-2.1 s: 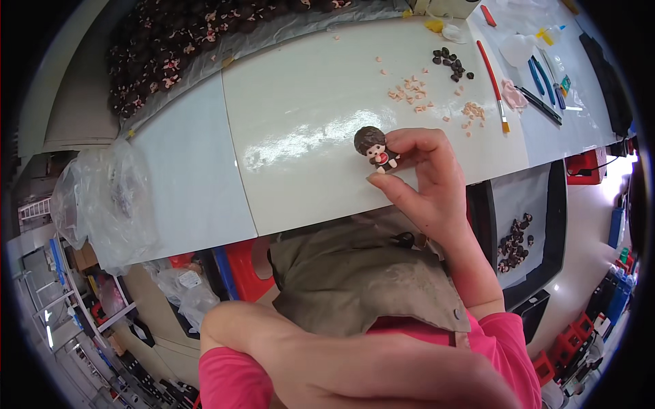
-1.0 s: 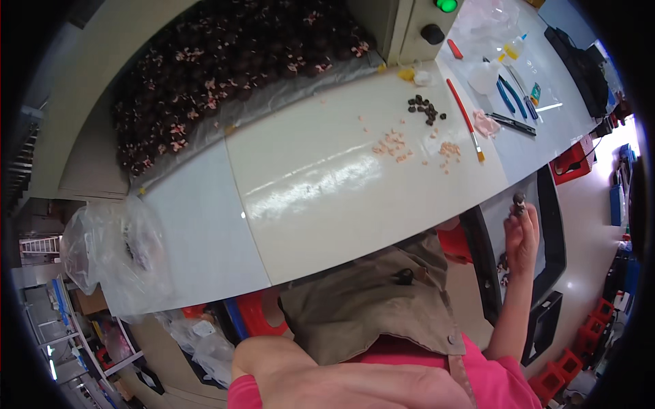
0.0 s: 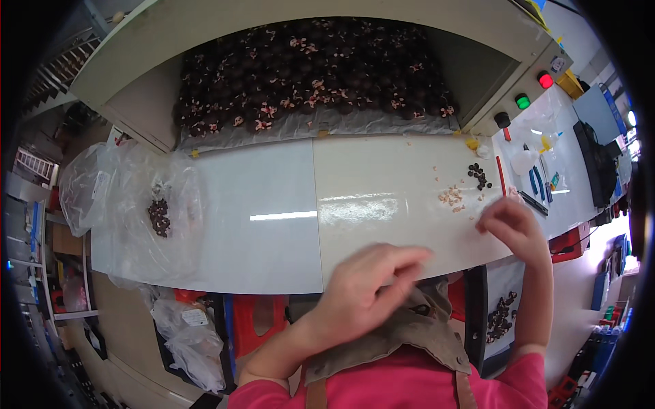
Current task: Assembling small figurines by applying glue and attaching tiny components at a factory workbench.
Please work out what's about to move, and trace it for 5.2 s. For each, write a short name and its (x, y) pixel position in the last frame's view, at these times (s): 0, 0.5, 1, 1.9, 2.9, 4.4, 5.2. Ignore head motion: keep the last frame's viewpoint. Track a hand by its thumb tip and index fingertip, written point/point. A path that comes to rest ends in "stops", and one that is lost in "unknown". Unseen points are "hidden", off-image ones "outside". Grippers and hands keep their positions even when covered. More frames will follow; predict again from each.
small brown monkey figurine: hidden hidden hidden hidden (434, 295) (430, 308) (426, 306)
left hand: (412, 281)/(418, 267) (372, 232)/(370, 221) (369, 237)/(364, 226) (372, 229)/(370, 218) (422, 298)/(429, 276) (425, 308)/(431, 288) (421, 302)/(428, 286)
right hand: (485, 221)/(485, 223) (318, 125)/(304, 119) (317, 138)/(310, 132) (355, 22)/(363, 10) (428, 315)/(442, 287) (425, 326)/(442, 309) (426, 322)/(438, 309)

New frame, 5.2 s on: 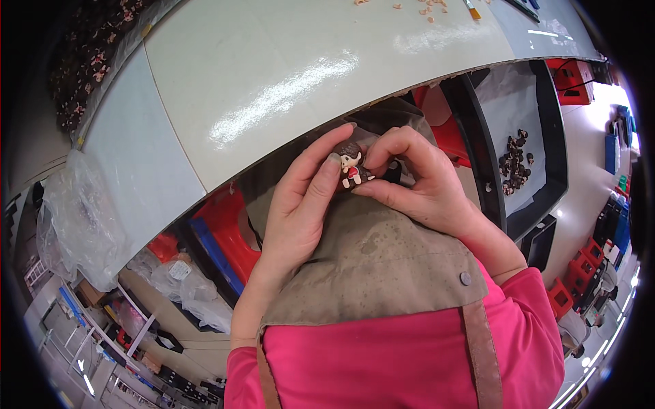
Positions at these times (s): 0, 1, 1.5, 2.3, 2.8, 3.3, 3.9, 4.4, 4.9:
small brown monkey figurine: (350, 164) (347, 166) (345, 169) (342, 166) (342, 167) (343, 161) (303, 149) (262, 112) (250, 119)
white glue bottle with yellow nozzle: hidden hidden hidden hidden hidden hidden hidden outside (449, 6)
left hand: (331, 159)/(346, 129) (325, 160)/(343, 128) (318, 159)/(340, 132) (309, 158)/(334, 132) (311, 156)/(334, 132) (312, 152)/(339, 125) (276, 151)/(295, 104) (222, 117)/(246, 79) (222, 131)/(242, 89)
right hand: (363, 192)/(375, 164) (362, 194)/(375, 170) (361, 196)/(368, 169) (360, 192)/(363, 168) (364, 188)/(365, 163) (365, 178)/(367, 158) (559, 32)/(560, 26) outside (482, 137)/(500, 31)

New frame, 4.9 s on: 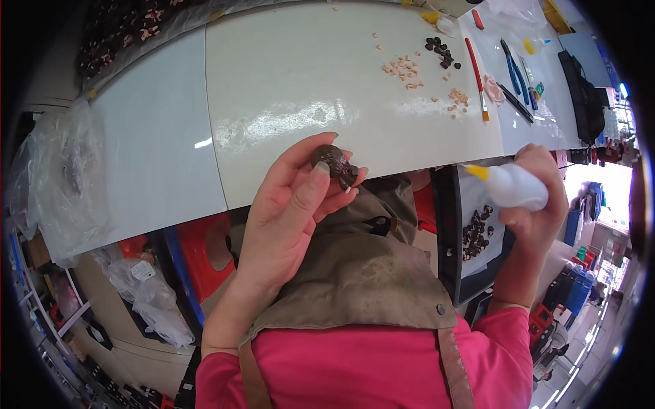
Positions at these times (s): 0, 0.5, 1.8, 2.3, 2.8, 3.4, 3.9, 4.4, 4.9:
small brown monkey figurine: (334, 166) (340, 170) (342, 172) (342, 171) (339, 167) (342, 165) (344, 165) (347, 166) (350, 165)
white glue bottle with yellow nozzle: (514, 187) (460, 197) (452, 201) (452, 200) (450, 198) (451, 197) (453, 194) (457, 193) (460, 197)
left hand: (314, 167)/(326, 134) (335, 179)/(333, 142) (341, 184)/(335, 145) (335, 181)/(332, 143) (330, 178)/(329, 136) (329, 173)/(333, 135) (331, 170)/(337, 136) (336, 172)/(339, 140) (336, 169)/(337, 140)
right hand: (483, 223)/(513, 162) (441, 235)/(477, 176) (433, 238)/(470, 183) (436, 228)/(472, 188) (433, 232)/(468, 184) (434, 230)/(467, 185) (432, 236)/(467, 179) (433, 232)/(472, 179) (434, 235)/(473, 184)

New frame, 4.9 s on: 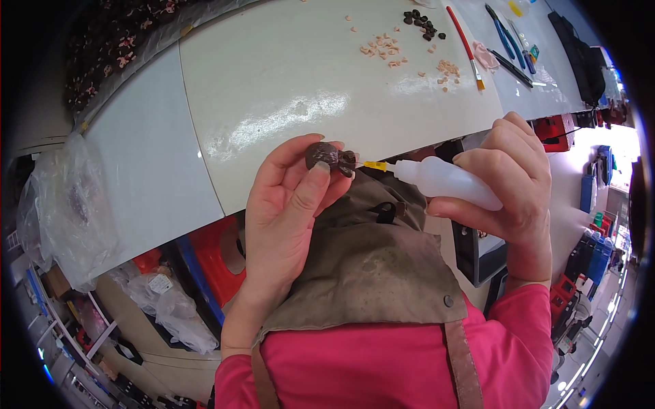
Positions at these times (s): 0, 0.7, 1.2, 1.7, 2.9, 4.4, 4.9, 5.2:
small brown monkey figurine: (330, 158) (331, 158) (329, 156) hidden hidden (356, 110) (359, 108) (351, 112)
white glue bottle with yellow nozzle: (446, 180) (442, 176) (441, 181) (437, 181) (444, 181) (486, 14) stops
crumpled pink tissue: (485, 56) (485, 56) (485, 56) (485, 56) (485, 56) (485, 56) (519, 37) (392, 105)
right hand: (430, 222)/(465, 162) (428, 217)/(465, 159) (428, 221)/(464, 163) (432, 218)/(462, 164) (434, 220)/(470, 164) (494, 17)/(498, 14) (522, 40)/(519, 32) (427, 89)/(415, 69)

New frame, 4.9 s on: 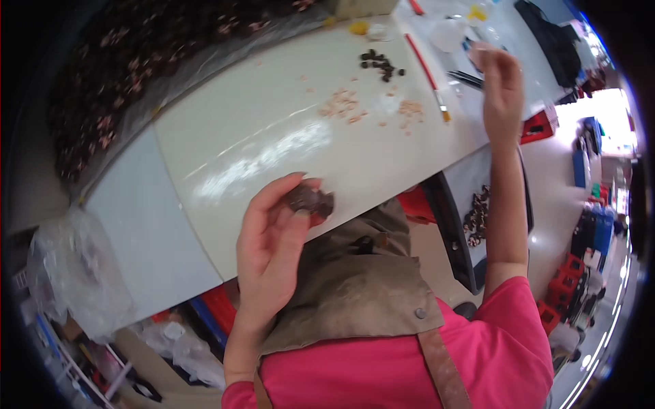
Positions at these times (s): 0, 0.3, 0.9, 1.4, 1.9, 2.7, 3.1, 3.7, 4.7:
small brown monkey figurine: (309, 200) (301, 208) (293, 208) (290, 207) (266, 206) (263, 213) (264, 215) (263, 219) (206, 225)
crumpled pink tissue: (478, 54) (345, 181) (437, 123) (341, 189) (448, 67) (445, 74) stops
tiny dark brown plastic piece: hidden hidden hidden hidden hidden hidden (328, 141) (285, 215) (285, 182)
left hand: (300, 217)/(294, 176) (292, 225)/(286, 182) (286, 222)/(281, 182) (281, 221)/(275, 182) (252, 217)/(254, 176) (253, 225)/(254, 182) (252, 227)/(255, 186) (245, 227)/(257, 187) (187, 238)/(193, 195)
right hand: (480, 63)/(476, 54) (369, 171)/(350, 162) (440, 134)/(440, 117) (370, 184)/(352, 184) (423, 57)/(417, 45) (378, 76)/(374, 65) (344, 139)/(328, 126) (298, 217)/(288, 206) (302, 184)/(292, 170)

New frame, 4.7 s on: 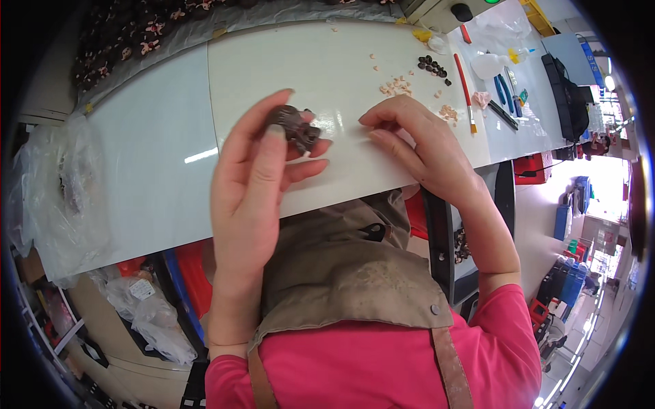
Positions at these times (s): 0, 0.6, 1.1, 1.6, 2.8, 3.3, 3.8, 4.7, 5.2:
small brown monkey figurine: (293, 128) (235, 145) (231, 140) (260, 138) (292, 145) (310, 134) (318, 131) (317, 131) (314, 139)
tiny dark brown plastic piece: (364, 126) (297, 125) (287, 129) (282, 127) (306, 146) (323, 138) (332, 136) (330, 133) (328, 138)
left hand: (269, 131)/(284, 96) (211, 152)/(225, 115) (208, 147)/(222, 112) (252, 152)/(247, 115) (278, 144)/(283, 129) (289, 128)/(299, 114) (302, 127)/(300, 104) (311, 149)/(299, 105) (313, 159)/(299, 118)
right hand: (380, 133)/(375, 118) (317, 116)/(307, 103) (305, 132)/(293, 116) (300, 131)/(291, 116) (306, 166)/(306, 126) (328, 160)/(344, 118) (334, 157)/(354, 123) (345, 152)/(341, 116) (346, 158)/(339, 122)

